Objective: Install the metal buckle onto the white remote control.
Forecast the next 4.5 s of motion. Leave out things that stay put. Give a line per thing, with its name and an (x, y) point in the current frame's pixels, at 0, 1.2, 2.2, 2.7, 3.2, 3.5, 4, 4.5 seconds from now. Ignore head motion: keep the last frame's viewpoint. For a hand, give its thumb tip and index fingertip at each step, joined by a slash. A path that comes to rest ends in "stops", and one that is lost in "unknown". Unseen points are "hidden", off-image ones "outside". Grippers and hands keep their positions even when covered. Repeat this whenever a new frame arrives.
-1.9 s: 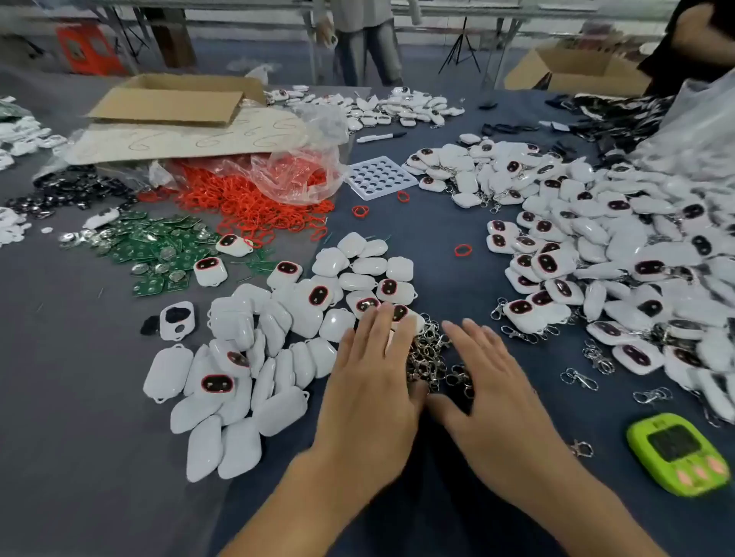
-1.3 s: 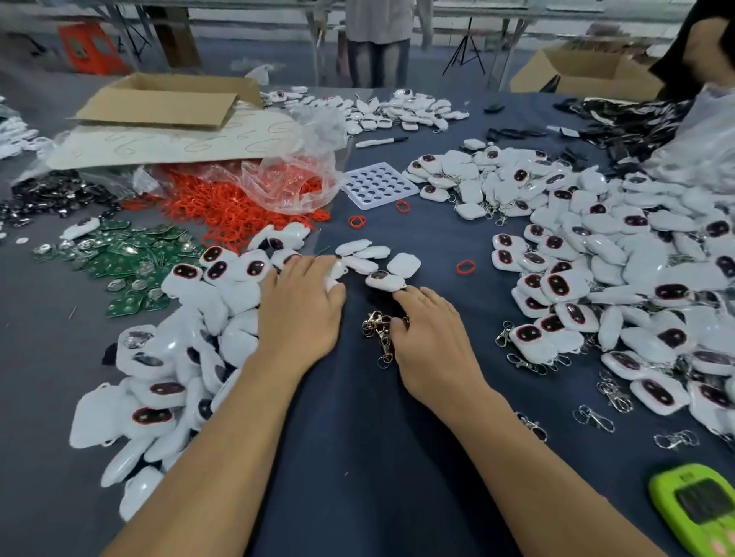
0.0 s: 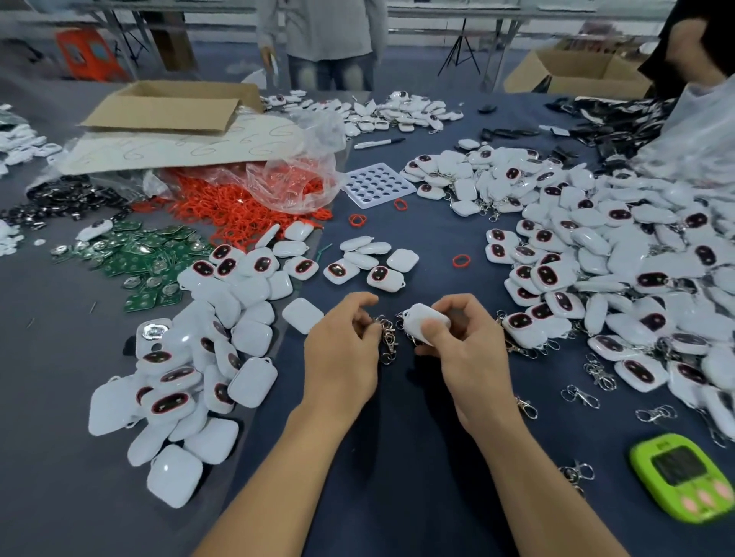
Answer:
white remote control: (425, 323) (440, 301) (403, 326) (413, 323) (419, 320) (417, 323) (429, 317) (429, 321)
metal buckle: hidden (387, 310) (382, 317) (383, 317) (384, 323) (383, 326) (381, 319) (393, 313)
left hand: (376, 323)/(382, 301) (382, 303)/(397, 291) (366, 329)/(390, 288) (370, 327)/(388, 279) (369, 342)/(403, 282) (366, 344)/(403, 281) (386, 323)/(407, 288) (384, 314)/(391, 309)
right hand: (428, 324)/(429, 314) (423, 301)/(418, 291) (392, 331)/(396, 334) (391, 309)/(396, 317) (394, 311)/(394, 318) (395, 319)/(390, 327) (400, 311)/(395, 316) (396, 315)/(391, 316)

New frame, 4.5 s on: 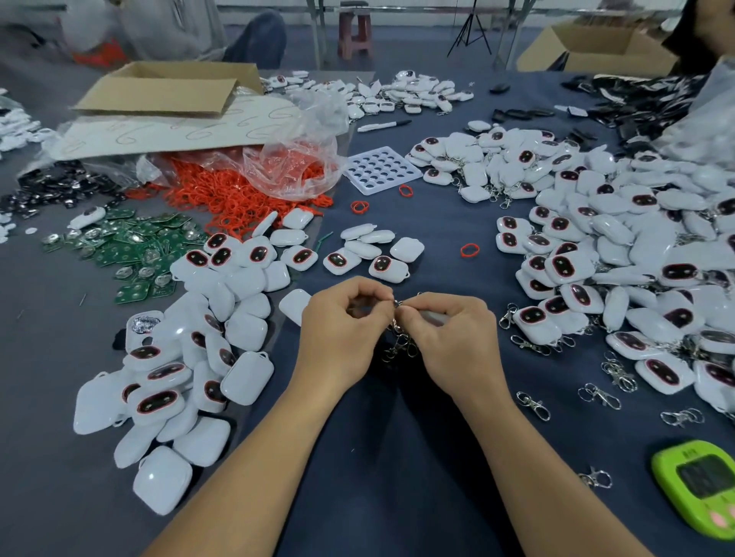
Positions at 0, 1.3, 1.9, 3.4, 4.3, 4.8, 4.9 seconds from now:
white remote control: (434, 316) (435, 321) (440, 321) (419, 302) (415, 310) (424, 304) (424, 305)
metal buckle: (395, 307) (400, 314) (403, 322) (382, 314) (387, 314) (388, 309) (386, 305)
left hand: (386, 307)/(394, 303) (392, 316)/(404, 311) (399, 327)/(408, 321) (389, 318)/(396, 322) (390, 321)/(394, 323) (384, 316)/(384, 320) (385, 315)/(388, 320)
right hand: (399, 309)/(393, 310) (407, 318)/(401, 320) (409, 317)/(403, 319) (419, 302)/(417, 287) (414, 309)/(402, 301) (423, 304)/(415, 290) (420, 304)/(416, 293)

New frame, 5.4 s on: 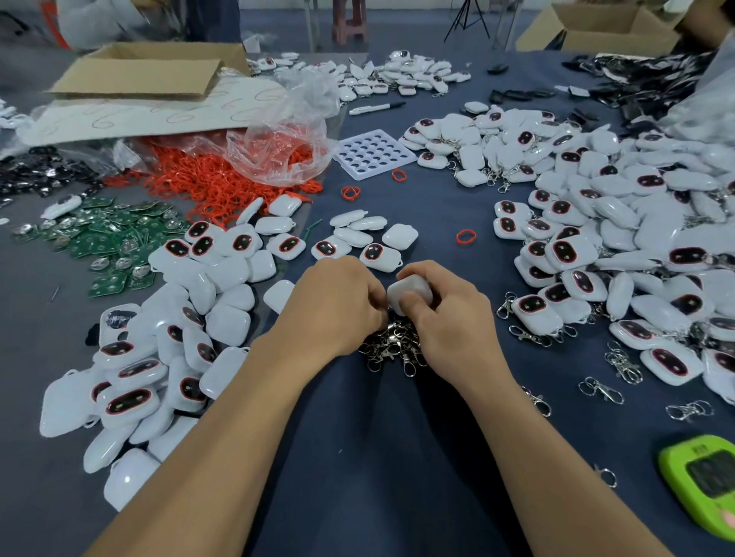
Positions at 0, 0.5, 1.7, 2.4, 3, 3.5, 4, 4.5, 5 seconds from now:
white remote control: (409, 294) (407, 295) (411, 301) (412, 302) (434, 293) (428, 278) stops
metal buckle: hidden hidden (383, 316) (397, 310) (411, 304) (405, 278) (404, 284) stops
left hand: (379, 311)/(390, 312) (384, 319)/(384, 316) (387, 326)/(394, 319) (392, 319)/(388, 320) (417, 311)/(418, 302) (404, 279)/(413, 286) (405, 287)/(408, 298) (398, 287)/(401, 311) (400, 288)/(403, 303)
right hand: (406, 295)/(397, 280) (402, 295)/(392, 280) (411, 292)/(394, 283) (414, 298)/(398, 292) (433, 282)/(415, 280) (428, 273)/(412, 263) stops

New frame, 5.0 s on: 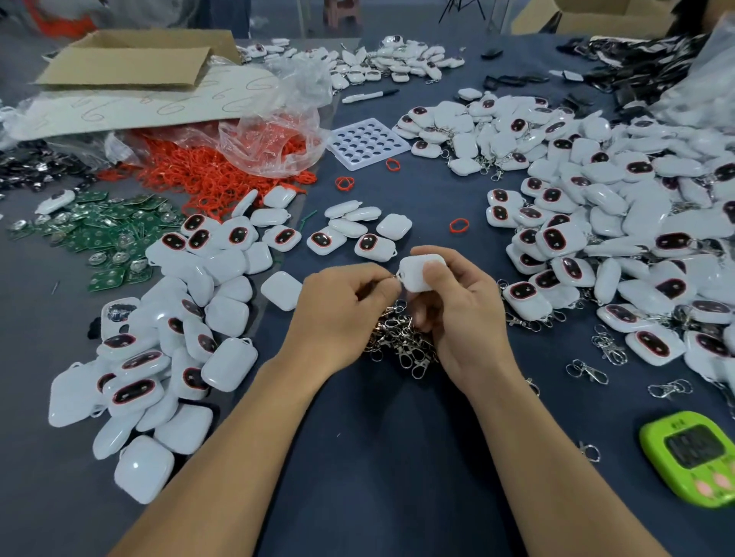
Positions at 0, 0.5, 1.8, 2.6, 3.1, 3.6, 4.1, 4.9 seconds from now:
white remote control: (374, 247) (374, 247) (378, 253) (381, 291) (445, 293) (435, 295) (444, 298) (438, 300)
metal buckle: (397, 277) (390, 296) hidden hidden hidden hidden hidden hidden
metal buckle: hidden hidden hidden hidden (400, 320) (397, 283) (401, 288) (401, 294)
left hand: (394, 278)/(397, 291) (385, 288)/(371, 314) (392, 282)/(382, 246) (397, 272)/(391, 294) (399, 317)/(405, 306) (385, 278)/(395, 277) (388, 284)/(395, 289) (398, 295)/(404, 293)
right hand: (424, 266)/(409, 256) (407, 275)/(398, 265) (417, 305)/(410, 270) (384, 294)/(381, 291) (445, 296)/(463, 302) (404, 298)/(402, 286) (405, 299)/(403, 304) (405, 301)/(403, 297)

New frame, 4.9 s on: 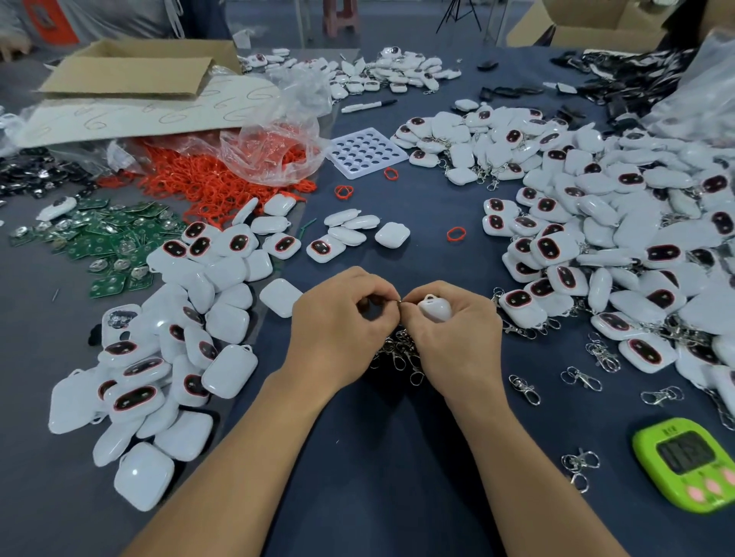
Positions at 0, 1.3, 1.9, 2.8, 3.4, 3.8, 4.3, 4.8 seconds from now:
white remote control: (435, 308) (448, 321) (444, 327) (415, 289) (417, 326) (413, 328) (411, 335) (420, 330)
metal buckle: (399, 302) (411, 319) (411, 332) (363, 314) (377, 339) (376, 338) (377, 341) (390, 337)
bunch of metal buckles: (399, 350) (399, 350) (399, 350) (389, 307) stops
left hand: (396, 303)/(402, 301) (406, 330)/(412, 323) (397, 340)/(409, 339) (360, 325)/(358, 308) (379, 351)/(389, 348) (387, 349)/(396, 355) (392, 349)/(384, 349) (388, 341)/(411, 313)
right hand: (403, 308)/(401, 305) (414, 335)/(415, 335) (413, 344)/(413, 341) (405, 298)/(391, 271) (412, 324)/(412, 312) (407, 322)/(399, 316) (402, 330)/(395, 325) (418, 329)/(404, 320)

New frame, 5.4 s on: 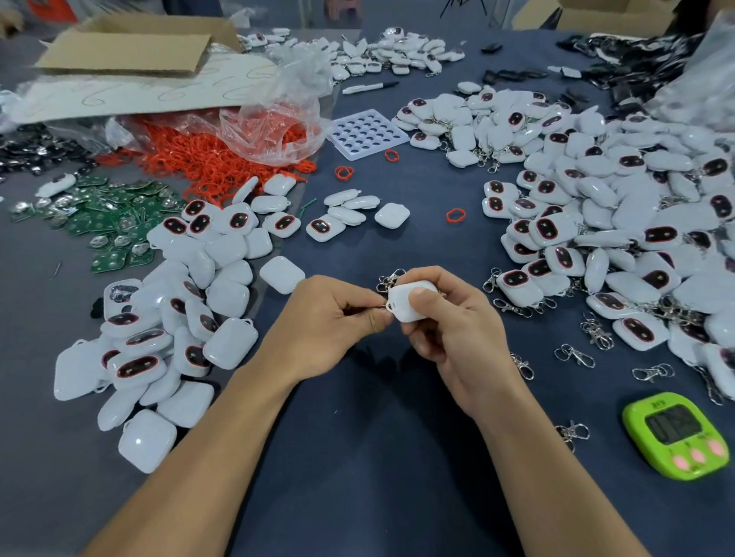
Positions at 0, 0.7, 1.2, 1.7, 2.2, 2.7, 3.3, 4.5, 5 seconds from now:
white remote control: (412, 301) (420, 297) (415, 306) (428, 292) (423, 299) (423, 295) (413, 301) (425, 288) hidden
metal buckle: (385, 306) (395, 299) (388, 314) (391, 294) (395, 308) (395, 302) hidden (383, 283) hidden
left hand: (389, 310)/(395, 317) (393, 303)/(401, 311) (380, 314)/(379, 327) (381, 302)/(405, 285) (397, 314)/(392, 324) (402, 310)/(408, 319) (384, 308)/(374, 328) (367, 274)/(370, 283) (334, 280)/(338, 265)
right hand: (409, 298)/(398, 290) (418, 288)/(405, 281) (408, 307)/(397, 298) (424, 283)/(413, 278) (416, 302)/(405, 290) (424, 298)/(404, 283) (409, 310)/(400, 292) (426, 292)/(413, 280) (433, 303)/(421, 251)

